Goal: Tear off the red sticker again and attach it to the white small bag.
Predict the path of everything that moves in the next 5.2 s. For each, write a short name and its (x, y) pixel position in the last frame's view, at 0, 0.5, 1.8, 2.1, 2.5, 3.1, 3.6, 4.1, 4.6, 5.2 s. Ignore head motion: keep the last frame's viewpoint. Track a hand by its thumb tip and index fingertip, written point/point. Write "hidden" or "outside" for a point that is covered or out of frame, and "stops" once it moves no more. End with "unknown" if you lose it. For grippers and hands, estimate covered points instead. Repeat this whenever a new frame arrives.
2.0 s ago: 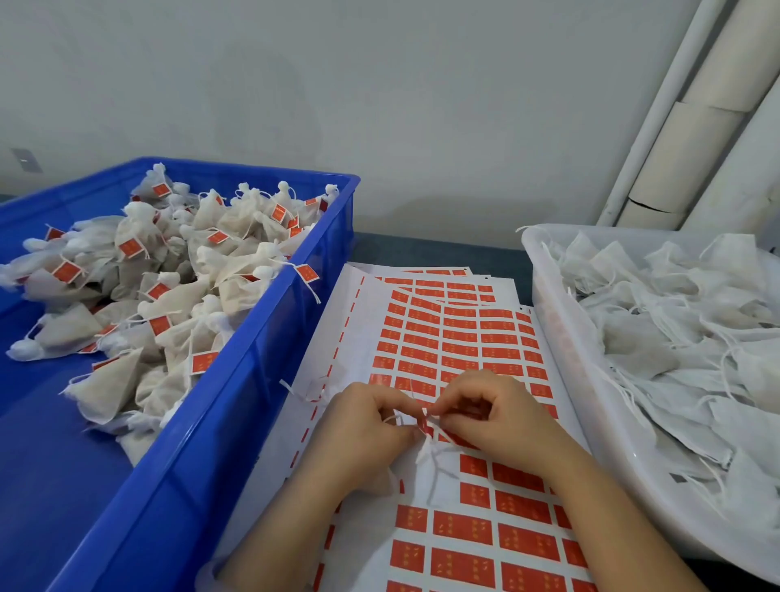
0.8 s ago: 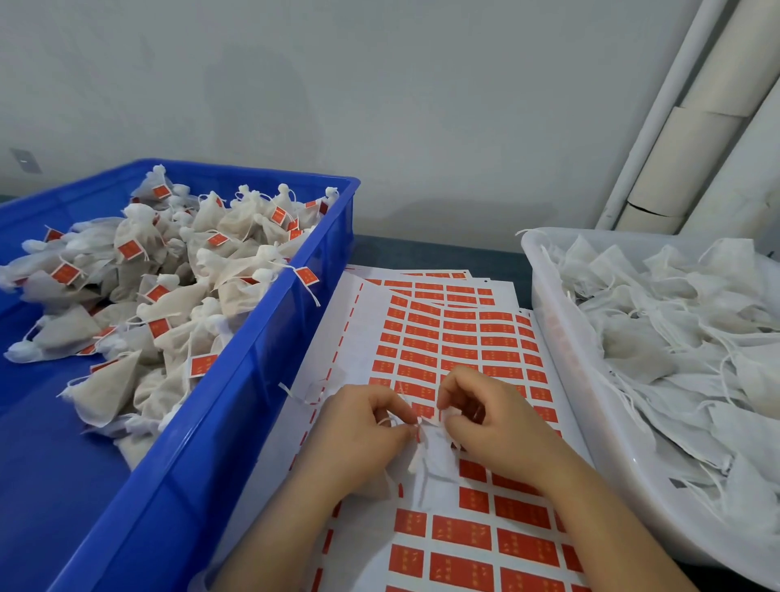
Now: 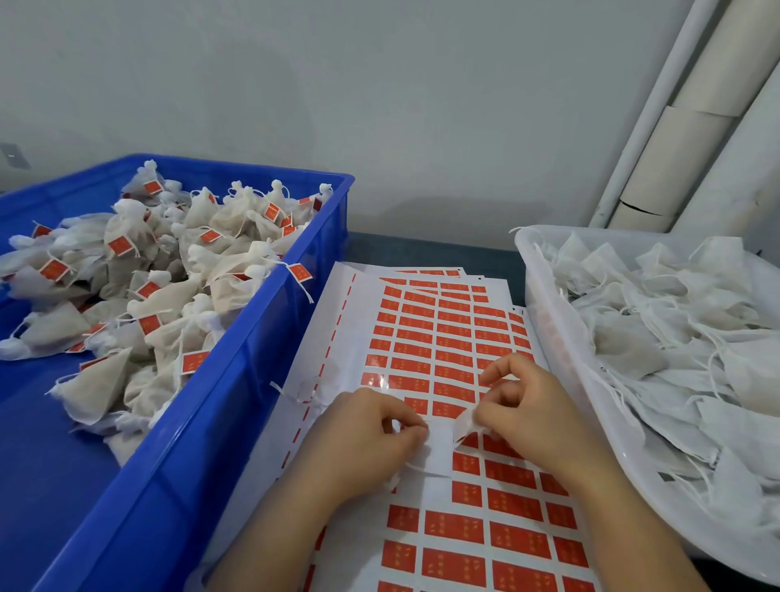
small white drawstring bag: (385, 481) (385, 482) (392, 487) (392, 487) (393, 489) (388, 484) (371, 469) (362, 446) (380, 465) hidden
red sticker: (464, 424) (468, 415) (453, 391) (455, 391) (463, 403) (452, 402) (461, 397) (455, 393) (453, 399) (455, 404)
left hand: (424, 416)/(430, 412) (426, 416)/(428, 419) (462, 407)/(463, 418) (455, 402)/(459, 414) (459, 399)/(456, 417) (437, 375)/(450, 398) (399, 366)/(414, 379) (383, 361)/(404, 330) (413, 373)/(434, 392) (440, 391)/(440, 380)
right hand: (466, 399)/(475, 380) (479, 385)/(489, 371) (464, 388)/(461, 370) (469, 378)/(470, 361) (478, 392)/(461, 375) (458, 402)/(448, 394) (463, 394)/(456, 387) (465, 390)/(456, 383) (462, 392)/(450, 386) (452, 400)/(451, 365)

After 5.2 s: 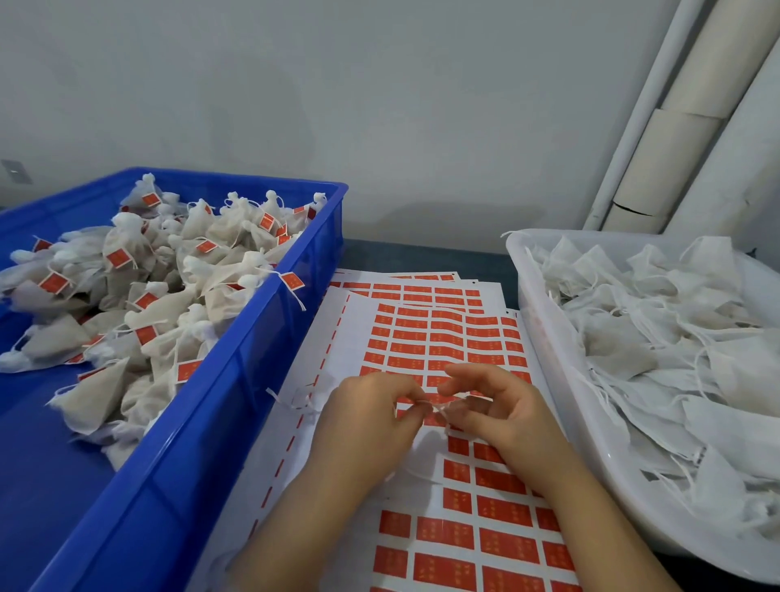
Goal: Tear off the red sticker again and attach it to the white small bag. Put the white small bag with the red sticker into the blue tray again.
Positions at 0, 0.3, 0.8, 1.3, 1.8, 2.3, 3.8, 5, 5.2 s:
small white drawstring bag: hidden hidden hidden hidden hidden hidden (358, 485) (333, 475) (336, 475)
red sticker: (446, 408) (447, 409) (446, 412) (443, 413) (443, 411) (440, 412) (378, 357) (306, 329) (305, 330)
left hand: (432, 396)/(432, 385) (429, 398)/(429, 381) (427, 395)/(423, 377) (423, 398)/(419, 379) (422, 401)/(414, 382) (418, 399)/(411, 383) (387, 388)/(395, 381) (321, 366)/(310, 379) (316, 365)/(309, 376)
right hand: (443, 403)/(441, 370) (441, 411)/(439, 364) (437, 413)/(440, 365) (437, 412)/(440, 364) (435, 410)/(441, 363) (435, 411)/(442, 364) (388, 434)/(370, 401) (357, 404)/(363, 367) (353, 415)/(360, 373)

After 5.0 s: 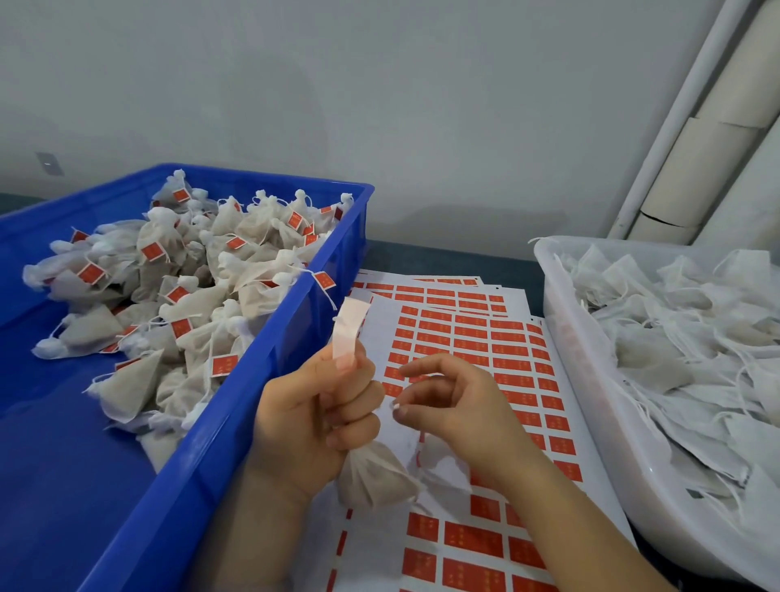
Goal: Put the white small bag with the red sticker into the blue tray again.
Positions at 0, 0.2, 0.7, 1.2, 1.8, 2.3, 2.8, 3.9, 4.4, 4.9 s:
small white drawstring bag: (374, 477) (376, 477) (375, 478) (375, 477) (377, 485) (392, 481) (402, 485) (403, 481) (407, 474) (418, 474)
red sticker: (349, 330) (347, 330) (348, 331) (348, 332) (406, 356) (475, 356) (487, 346) (479, 365) (481, 369) (462, 390)
left hand: (366, 367)/(348, 379) (361, 366)/(347, 376) (364, 369)/(347, 379) (365, 370)/(348, 381) (424, 397)/(422, 389) (440, 404)/(426, 388) (421, 395)/(437, 376) (429, 395)/(424, 397) (427, 400)/(456, 387) (453, 422)/(457, 377)
right hand: (387, 406)/(395, 369) (381, 416)/(390, 375) (369, 417)/(364, 367) (369, 418)/(377, 351) (474, 339)/(408, 351) (495, 346)/(475, 351) (510, 353)/(484, 357) (466, 379)/(471, 368) (470, 374)/(472, 376) (460, 386)/(462, 370)

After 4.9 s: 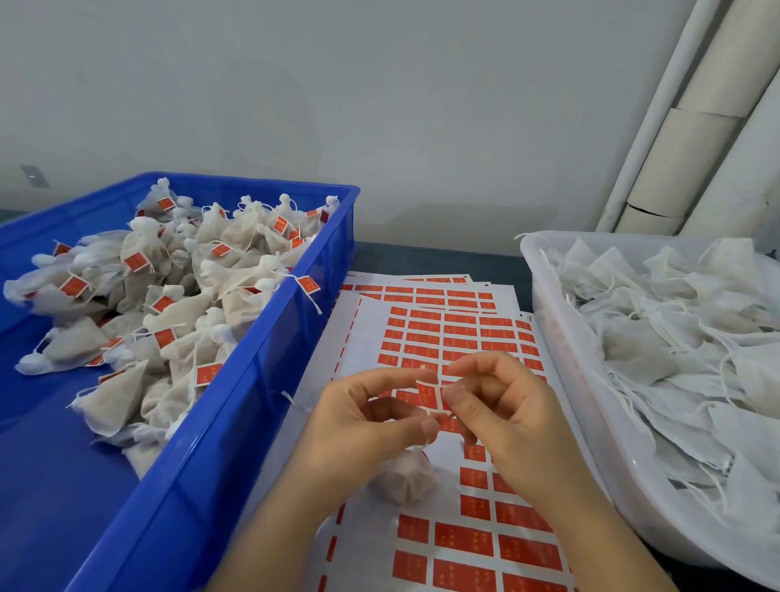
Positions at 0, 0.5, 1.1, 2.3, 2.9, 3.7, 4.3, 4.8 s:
red sticker: (446, 389) (442, 393) (440, 396) (445, 403) (421, 395) (434, 393) (430, 392) (427, 393)
left hand: (439, 422)/(442, 376) (451, 435)/(454, 373) (452, 431)/(457, 372) (461, 413)/(430, 339) (420, 392)/(398, 346) (433, 392)/(432, 382) (424, 390)/(428, 386) (423, 390)/(427, 394)
right hand: (443, 386)/(446, 369) (434, 392)/(451, 382) (424, 399)/(446, 382) (432, 394)/(456, 362) (427, 393)/(450, 358) (437, 395)/(451, 361) (436, 395)/(462, 354) (435, 394)/(459, 351)

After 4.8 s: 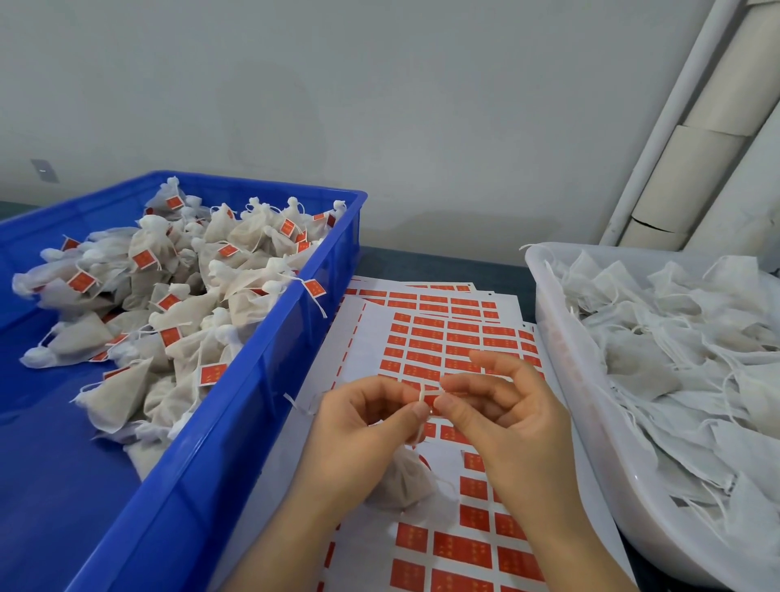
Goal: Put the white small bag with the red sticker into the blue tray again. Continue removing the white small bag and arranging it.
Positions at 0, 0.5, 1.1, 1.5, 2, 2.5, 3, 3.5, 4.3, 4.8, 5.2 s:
small white drawstring bag: (402, 481) (403, 479) (397, 479) (357, 246) (281, 241) (280, 253) stops
red sticker: (431, 402) (427, 404) (443, 414) (380, 210) (290, 227) (291, 263) stops
left hand: (425, 397)/(430, 402) (425, 395)/(427, 390) (431, 402)/(418, 367) (310, 336)/(319, 328) (357, 346)/(350, 341) (348, 361)/(352, 344) (450, 440)/(422, 382) (413, 431)/(413, 419) (334, 408)/(346, 394) (324, 420)/(336, 392) (300, 411)/(314, 400)
right hand: (438, 403)/(463, 360) (432, 407)/(435, 377) (395, 424)/(400, 412) (361, 206)/(344, 189) (294, 229)/(278, 213) (329, 237)/(312, 228) (450, 394)/(450, 375) (462, 420)/(465, 407) (441, 447)/(438, 442) stops

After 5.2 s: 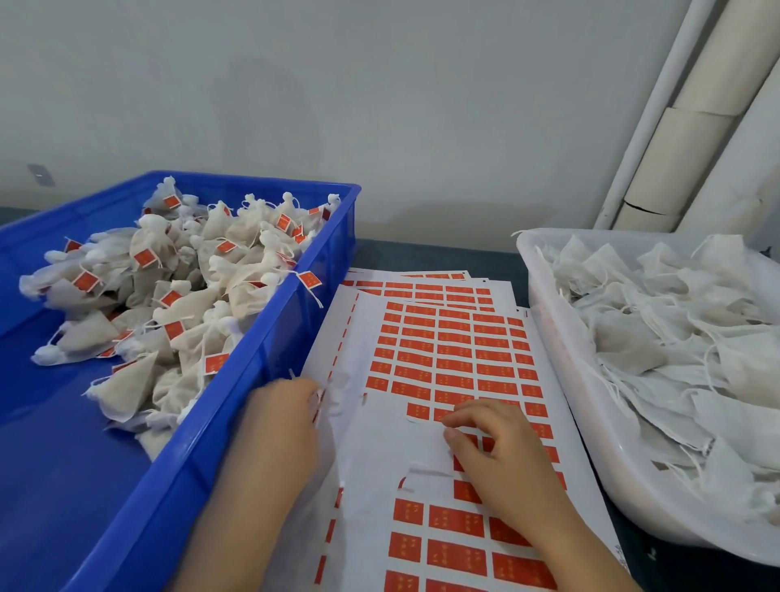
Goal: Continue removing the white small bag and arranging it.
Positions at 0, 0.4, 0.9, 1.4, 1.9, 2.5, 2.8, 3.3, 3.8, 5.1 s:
small white drawstring bag: (742, 430) (742, 430) (694, 389) (652, 353) (405, 390) (400, 415) (406, 420) (412, 439) (411, 409) (419, 410)
left hand: (301, 397)/(314, 387) (344, 382)/(345, 351) (440, 412)/(444, 399) (441, 404)/(444, 388) (454, 370)/(406, 297) (432, 368)/(427, 371) (417, 371)/(418, 378) (416, 371)/(425, 389) (396, 352)/(405, 355) (422, 399)/(419, 389)
right hand: (437, 423)/(435, 420) (442, 418)/(440, 407) (622, 408)/(602, 345) (667, 299)/(642, 297) (419, 338)/(419, 331) (433, 365)/(439, 354) (465, 347)/(481, 361) (479, 339)/(495, 350) (481, 343)/(479, 343) (412, 401)/(407, 405)

